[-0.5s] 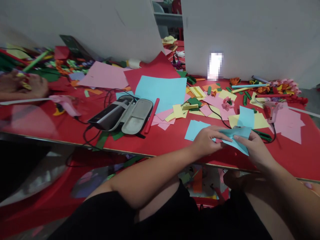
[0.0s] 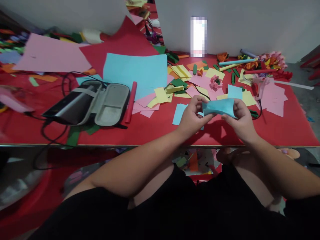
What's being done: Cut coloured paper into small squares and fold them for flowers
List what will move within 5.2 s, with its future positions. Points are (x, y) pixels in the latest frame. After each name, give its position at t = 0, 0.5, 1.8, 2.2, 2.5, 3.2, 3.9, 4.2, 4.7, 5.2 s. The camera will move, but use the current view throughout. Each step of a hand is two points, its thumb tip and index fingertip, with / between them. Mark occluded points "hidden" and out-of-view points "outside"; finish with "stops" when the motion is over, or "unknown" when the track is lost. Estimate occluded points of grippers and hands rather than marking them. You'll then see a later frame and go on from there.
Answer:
small light blue paper square: (219, 107) (220, 111) (218, 112) (218, 112) (218, 110) (213, 114) (216, 111) stops
left hand: (217, 115)/(207, 104) (220, 111)/(211, 116) (220, 110)/(210, 116) (220, 110)/(209, 115) (218, 109)/(205, 117) (215, 124)/(205, 123) (216, 118)/(211, 113) (215, 113)/(209, 116) (216, 114)/(213, 108) (215, 112)/(213, 112)
right hand: (218, 116)/(226, 104) (217, 114)/(225, 111) (218, 110)/(226, 113) (215, 114)/(225, 115) (216, 114)/(226, 108) (215, 119)/(222, 109) (217, 115)/(226, 112) (217, 116)/(226, 112) (218, 116)/(222, 109) (217, 112)/(223, 113)

